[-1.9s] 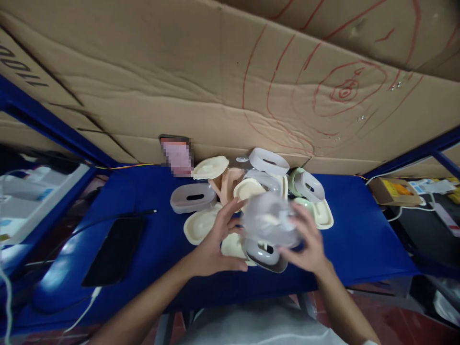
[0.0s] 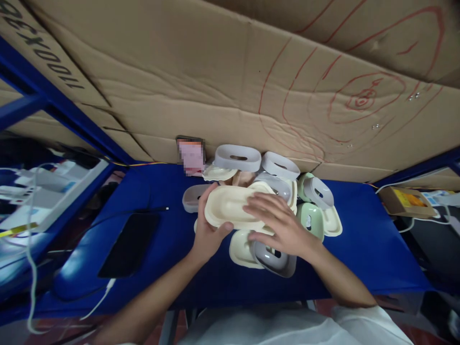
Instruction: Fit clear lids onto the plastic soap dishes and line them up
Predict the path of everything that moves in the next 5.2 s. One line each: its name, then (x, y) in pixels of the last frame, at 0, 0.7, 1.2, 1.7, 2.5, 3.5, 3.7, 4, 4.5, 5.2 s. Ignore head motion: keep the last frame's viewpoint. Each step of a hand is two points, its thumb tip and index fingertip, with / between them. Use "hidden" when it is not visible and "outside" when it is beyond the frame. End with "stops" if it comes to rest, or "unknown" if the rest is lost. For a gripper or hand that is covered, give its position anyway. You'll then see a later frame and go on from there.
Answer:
cream soap dish base: (231, 207) (195, 277) (203, 272) (201, 305) stops
gray slotted soap dish insert: (274, 257) (274, 253) (293, 267) (319, 270) (255, 278) (257, 280) (256, 278) (255, 275) stops
cream soap dish base: (244, 249) (244, 249) (244, 249) (253, 256) hidden hidden hidden hidden hidden hidden
cream soap dish base: (219, 172) (219, 172) (219, 172) (219, 172) (219, 172) (219, 172) (219, 172) (219, 172) (215, 180) (210, 191)
left hand: (233, 223)/(215, 186) (189, 288)/(170, 255) (195, 286)/(192, 267) (249, 290)/(258, 280) (246, 298)/(253, 285) (249, 302)/(252, 291) (249, 301)/(252, 290) (227, 276)/(229, 255) unknown
right hand: (251, 232)/(242, 207) (279, 280)/(274, 263) (301, 295)/(296, 280) (323, 280)/(329, 258) (249, 308)/(246, 287) (263, 305)/(258, 291) (260, 304)/(255, 287) (260, 301)/(256, 283) stops

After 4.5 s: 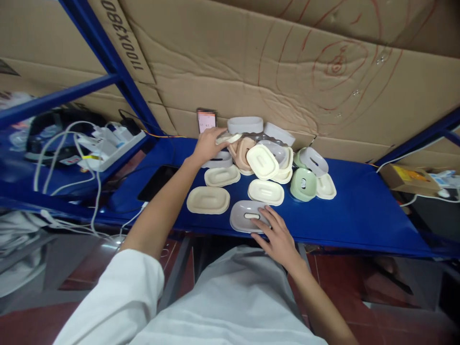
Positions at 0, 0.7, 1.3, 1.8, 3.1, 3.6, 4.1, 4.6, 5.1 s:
cream soap dish base: (208, 199) (208, 199) (208, 199) (208, 199) (230, 214) (247, 215) (247, 223) (246, 228) (247, 230)
gray slotted soap dish insert: (251, 217) (251, 217) (251, 217) (252, 214) hidden (355, 198) stops
clear plastic lid: hidden (220, 148) (213, 155) (251, 208) hidden (355, 196) stops
green slotted soap dish insert: (303, 184) (303, 184) (303, 184) (303, 184) (303, 184) (309, 182) (250, 212) (250, 216) (250, 216)
clear plastic lid: hidden hidden hidden hidden hidden (297, 188) (297, 188) (298, 189) (278, 222)
cream soap dish base: (224, 143) (219, 152) (206, 162) (198, 166) stops
right hand: (254, 234)/(251, 220) (254, 232)/(251, 219) (254, 231)/(251, 217) (256, 229)/(255, 205) unknown

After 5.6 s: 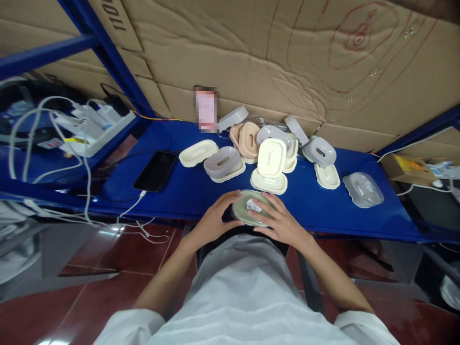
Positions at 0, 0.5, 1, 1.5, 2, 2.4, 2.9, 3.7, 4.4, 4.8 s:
gray slotted soap dish insert: (363, 190) (363, 189) (357, 165) stops
clear plastic lid: (363, 188) (363, 187) (357, 163) stops
green slotted soap dish insert: (253, 208) (255, 207) (257, 209) (353, 193) (368, 197) stops
clear plastic lid: (254, 206) (255, 206) (257, 207) (353, 192) (369, 196) stops
cream soap dish base: (327, 175) (327, 175) (327, 175) (327, 175) (314, 185) (307, 191) (287, 191) hidden hidden hidden
gray slotted soap dish insert: (319, 151) (319, 151) (319, 151) (319, 151) (319, 151) (319, 151) (319, 151) (292, 186) (290, 192) (286, 197)
cream soap dish base: (272, 157) (272, 157) (272, 157) (272, 157) (272, 157) (272, 157) (272, 157) (254, 179) stops
cream soap dish base: (269, 182) (269, 182) (269, 182) (269, 182) (269, 182) (250, 192) (249, 197) (234, 190) stops
left hand: (244, 223)/(243, 196) (243, 222)/(243, 197) (244, 222)/(244, 198) (245, 221)/(250, 202) (257, 203)/(263, 189) (242, 204)/(242, 201) (241, 207)/(241, 207) (261, 208)/(268, 201) (274, 206)/(280, 200) (274, 207)/(279, 202)
right hand: (256, 229)/(248, 212) (339, 198)/(359, 186) (297, 208)/(302, 185) (337, 208)/(362, 192) unknown

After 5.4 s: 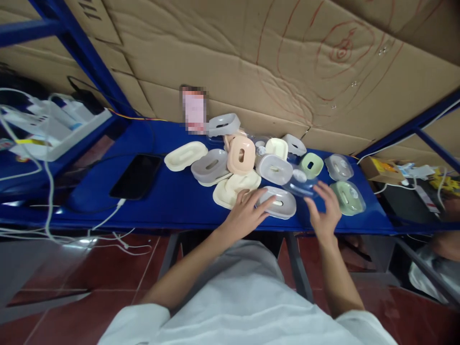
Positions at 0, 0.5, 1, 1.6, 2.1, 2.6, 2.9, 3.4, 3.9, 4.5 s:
gray slotted soap dish insert: (277, 202) (282, 202) (282, 202) (286, 202) (306, 178) (318, 162) stops
clear plastic lid: (303, 183) (282, 199) (282, 199) (287, 199) (307, 175) (320, 160) stops
green slotted soap dish insert: (311, 166) (311, 166) (311, 166) (311, 166) (311, 166) (311, 166) (311, 166) (305, 182) (305, 196) (280, 202)
cream soap dish base: (243, 184) (243, 184) (243, 184) (243, 184) (243, 184) (243, 184) (243, 184) (241, 189) (254, 195) hidden
cream soap dish base: (225, 196) (225, 196) (225, 196) (225, 196) (225, 196) (225, 196) (225, 196) (234, 205) (228, 201) (228, 201)
left hand: (267, 213)/(274, 199) (267, 210)/(267, 195) (266, 207)/(268, 196) (267, 207)/(271, 196) (265, 207)/(267, 201) (264, 209)/(266, 203) (260, 207)/(263, 203) (235, 217)/(239, 214) (246, 209)/(248, 208) (256, 213)/(262, 201)
right hand: (306, 196)/(313, 180) (283, 216)/(285, 200) (284, 216)/(288, 199) (285, 215)/(291, 198) unknown

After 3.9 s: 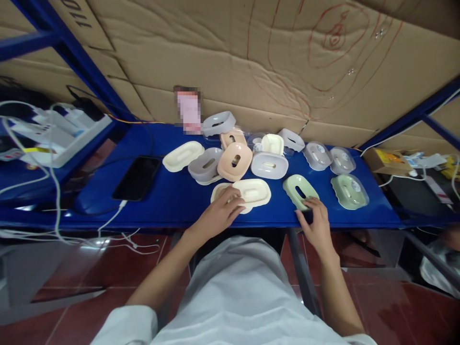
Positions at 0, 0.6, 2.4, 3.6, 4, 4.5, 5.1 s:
green slotted soap dish insert: (300, 192) (272, 198) (267, 201) (271, 209) (269, 208) (272, 209) (318, 178)
clear plastic lid: hidden hidden hidden (277, 209) (271, 207) (274, 208) (319, 176)
cream soap dish base: (226, 197) (226, 197) (226, 197) (226, 197) (226, 197) (226, 197) (233, 206)
left hand: (243, 207)/(245, 206) (254, 211)/(260, 198) (257, 215)/(266, 210) (262, 219)/(266, 201) (262, 220)/(266, 204) (259, 220)/(263, 207) (228, 220)/(235, 214)
right hand: (301, 211)/(301, 201) (281, 218)/(272, 205) unknown

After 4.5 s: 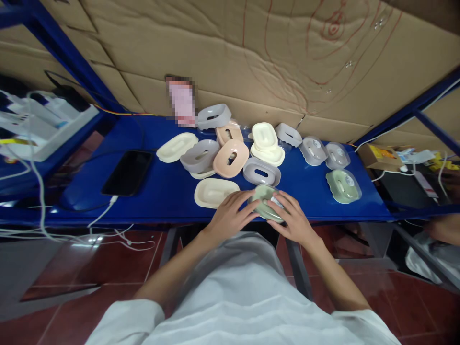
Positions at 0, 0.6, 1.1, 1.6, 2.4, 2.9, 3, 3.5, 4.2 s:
green slotted soap dish insert: (268, 203) (313, 173) (317, 177) stops
clear plastic lid: (270, 202) (315, 171) (319, 175) stops
cream soap dish base: (216, 193) (229, 199) (236, 200) (239, 200) (240, 211) (241, 211) (241, 210) (241, 211) hidden
gray slotted soap dish insert: (262, 173) (262, 173) (273, 183) (269, 177) (237, 198) stops
clear plastic lid: hidden hidden hidden hidden hidden hidden (234, 125) (265, 178) (239, 194)
left hand: (254, 214)/(259, 201) (224, 214)/(230, 209) (229, 214)/(232, 208) (231, 213)/(235, 202) (231, 212)/(235, 201) (231, 212)/(235, 202) (232, 212)/(235, 202) (232, 212)/(231, 190) (230, 211)/(225, 189)
right hand: (270, 219)/(266, 201) (301, 185)/(306, 170) (291, 179)/(284, 176) (271, 196)/(269, 185) (256, 203)/(245, 195) unknown

